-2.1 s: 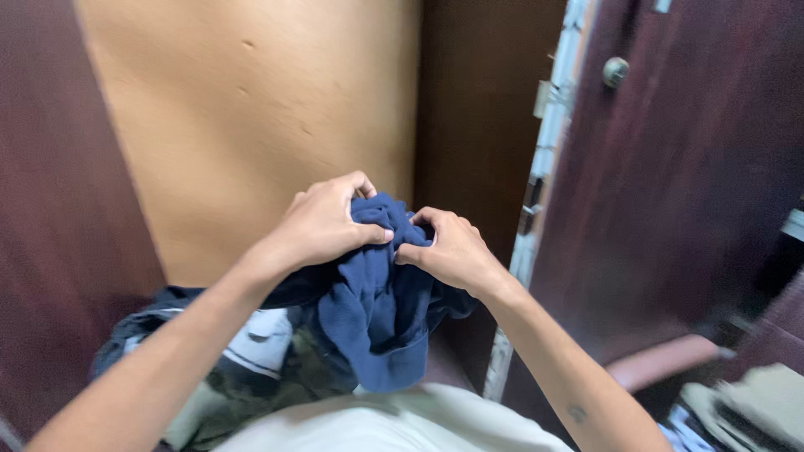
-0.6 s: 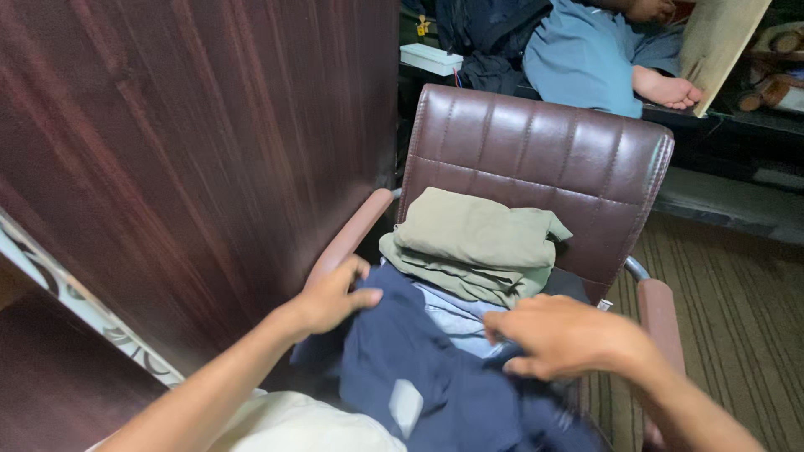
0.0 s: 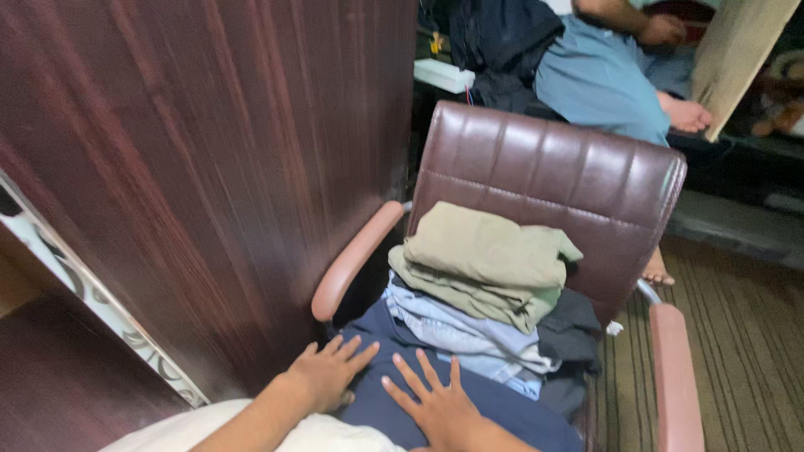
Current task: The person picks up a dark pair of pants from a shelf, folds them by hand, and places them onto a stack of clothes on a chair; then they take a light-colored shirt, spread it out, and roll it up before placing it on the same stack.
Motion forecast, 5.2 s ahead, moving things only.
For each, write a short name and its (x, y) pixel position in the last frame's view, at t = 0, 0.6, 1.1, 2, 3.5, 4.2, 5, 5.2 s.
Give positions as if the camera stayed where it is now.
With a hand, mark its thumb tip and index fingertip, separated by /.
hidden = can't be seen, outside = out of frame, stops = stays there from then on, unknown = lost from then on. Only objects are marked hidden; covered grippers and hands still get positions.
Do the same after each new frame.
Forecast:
navy blue garment: (421, 387) (365, 383) (365, 383) (365, 383) hidden hidden hidden hidden
left hand: (352, 401)/(376, 344) (156, 437)/(171, 410) outside outside outside outside unknown
right hand: (403, 435)/(382, 378) (133, 450)/(154, 405) outside outside outside outside outside outside

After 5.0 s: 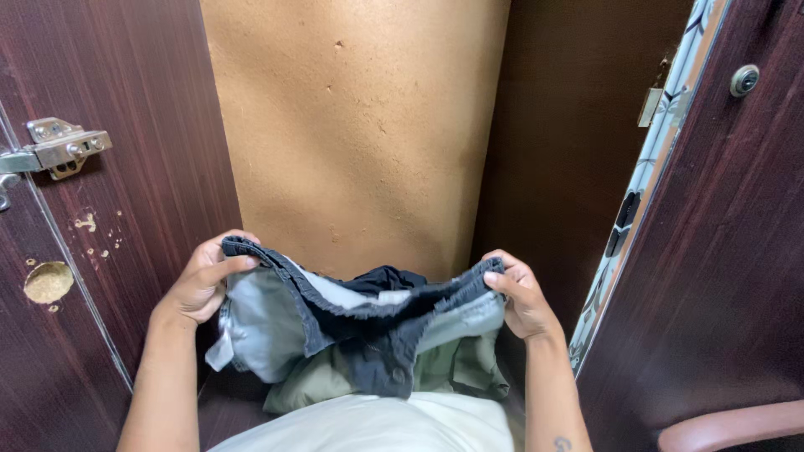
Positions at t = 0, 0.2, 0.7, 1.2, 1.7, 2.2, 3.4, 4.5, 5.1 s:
dark pants with light pocket linings: (364, 324) (367, 301) (366, 321) (368, 318) (376, 261) (370, 107) (381, 45) (420, 54) (329, 176)
left hand: (257, 264)/(259, 247) (270, 263)/(271, 256) (296, 298)/(293, 305) (386, 281)/(373, 257) (359, 183)/(355, 194) outside outside (460, 144)/(398, 105) (296, 108)/(278, 83)
right hand: (485, 274)/(480, 267) (472, 266)/(469, 266) (444, 299)/(443, 291) (384, 290)/(385, 272) (412, 195)/(408, 184) outside outside outside (471, 168)/(463, 177)

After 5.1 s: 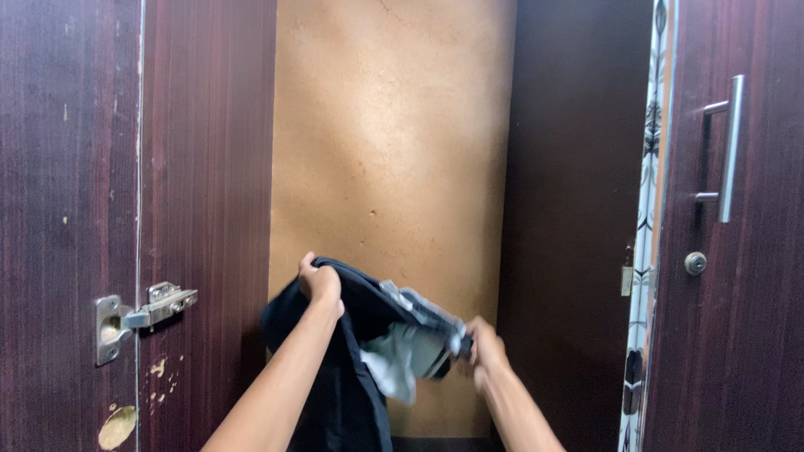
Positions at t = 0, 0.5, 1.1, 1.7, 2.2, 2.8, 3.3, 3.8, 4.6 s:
dark pants with light pocket linings: (352, 339) (389, 393) (459, 416) (455, 419) (397, 429) (393, 435) (429, 428) (416, 431) (423, 435)
left hand: (323, 275)/(310, 255) (407, 312)/(402, 302) (450, 406)/(438, 368) outside/(416, 414) (343, 431)/(344, 386) outside/(457, 421) (432, 438)/(441, 422) (359, 406)/(397, 418) (395, 410)/(397, 382)
right hand: (467, 328)/(461, 336) (423, 360)/(417, 370) (488, 406)/(458, 390) (504, 417)/(469, 394) (505, 411)/(502, 412) (483, 420)/(443, 421) (496, 422)/(458, 415) (468, 425)/(438, 413) (469, 425)/(431, 428)

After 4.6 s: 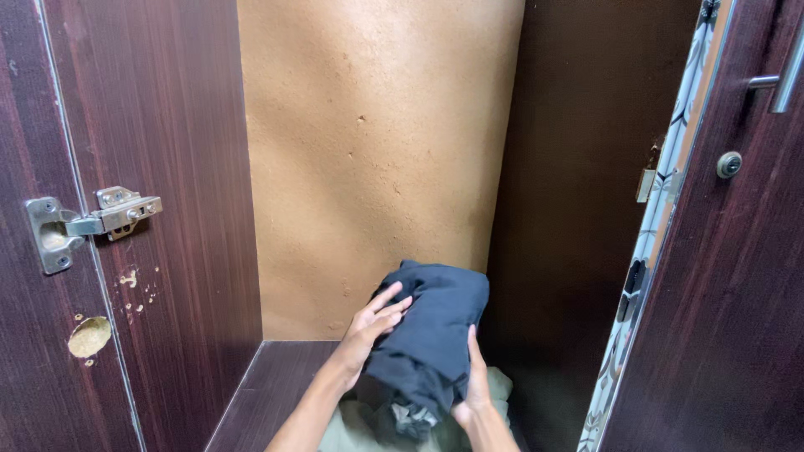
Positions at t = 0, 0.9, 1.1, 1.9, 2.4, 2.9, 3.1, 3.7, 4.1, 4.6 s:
dark pants with light pocket linings: (425, 336) (383, 332) (406, 333) (382, 348) (411, 327) (584, 347) outside outside outside outside
left hand: (396, 314)/(400, 289) (379, 326)/(393, 330) (358, 303)/(378, 310) (365, 317)/(359, 311) (391, 308)/(385, 296) (500, 375)/(473, 303) (655, 437)/(612, 345) outside outside outside
right hand: (470, 328)/(433, 331) (429, 323)/(397, 340) (440, 325)/(410, 331) (409, 336)/(419, 327) (444, 324)/(463, 302) (714, 433)/(724, 337) outside outside outside outside

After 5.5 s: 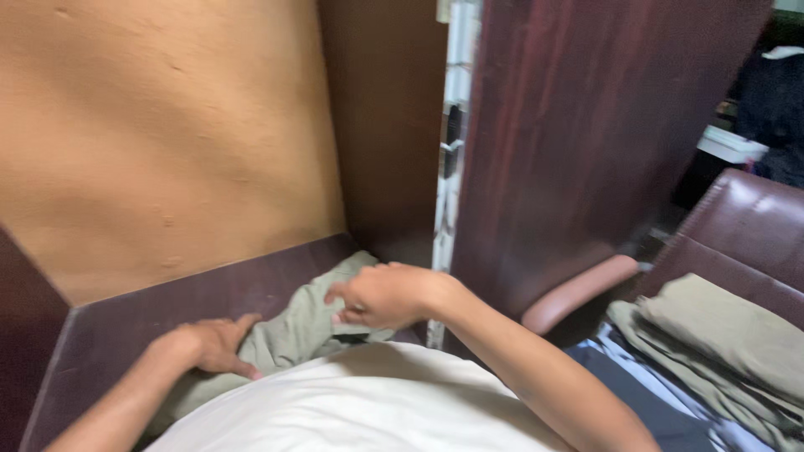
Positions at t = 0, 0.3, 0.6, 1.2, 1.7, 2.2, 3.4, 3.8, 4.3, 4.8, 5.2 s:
light green short-sleeved shirt: (295, 333) (257, 353) (248, 341) (254, 338) (253, 342) (248, 332) (249, 332) (256, 324) (258, 330) (247, 323) (243, 331)
left hand: (260, 371)/(256, 315) (237, 336)/(238, 319) (200, 295)/(193, 277) (206, 340)/(206, 306) (199, 354)/(205, 325) (175, 317)/(175, 303) (196, 366)/(179, 312) (165, 308)/(171, 291) (175, 286)/(167, 279) (137, 279)/(144, 275) (140, 306)/(130, 296)
right hand: (334, 322)/(327, 304) (260, 334)/(272, 320) (278, 350)/(254, 328) (277, 291)/(276, 284) (261, 321)/(266, 308) (264, 335)/(283, 331) (265, 285)/(265, 282) (285, 255)/(284, 244) (275, 317)/(272, 296) (285, 280)/(275, 272) (326, 278)/(321, 263)

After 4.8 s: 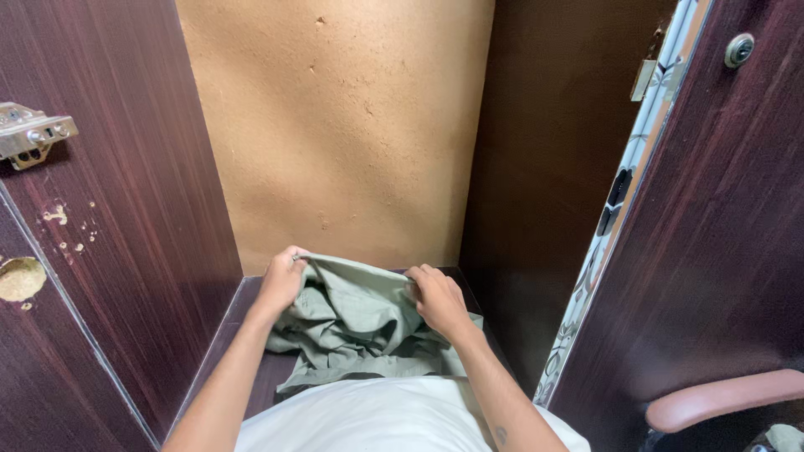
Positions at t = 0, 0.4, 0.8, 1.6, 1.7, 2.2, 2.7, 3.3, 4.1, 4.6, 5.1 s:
light green short-sleeved shirt: (362, 320) (357, 326) (365, 309) (365, 186) (366, 174) (359, 158) (358, 161) (363, 258) (368, 309) (371, 192) (378, 134)
left hand: (304, 261)/(307, 259) (305, 281)/(298, 273) (245, 229)/(257, 225) outside outside outside outside (254, 147)/(257, 149) (295, 259)/(298, 261) (232, 34)/(236, 37) outside
right hand: (415, 289)/(408, 280) (445, 296)/(443, 282) (458, 243)/(456, 241) outside/(522, 14) outside outside outside/(507, 11) (453, 149)/(451, 151) (441, 256)/(442, 259) (488, 67)/(486, 71) outside

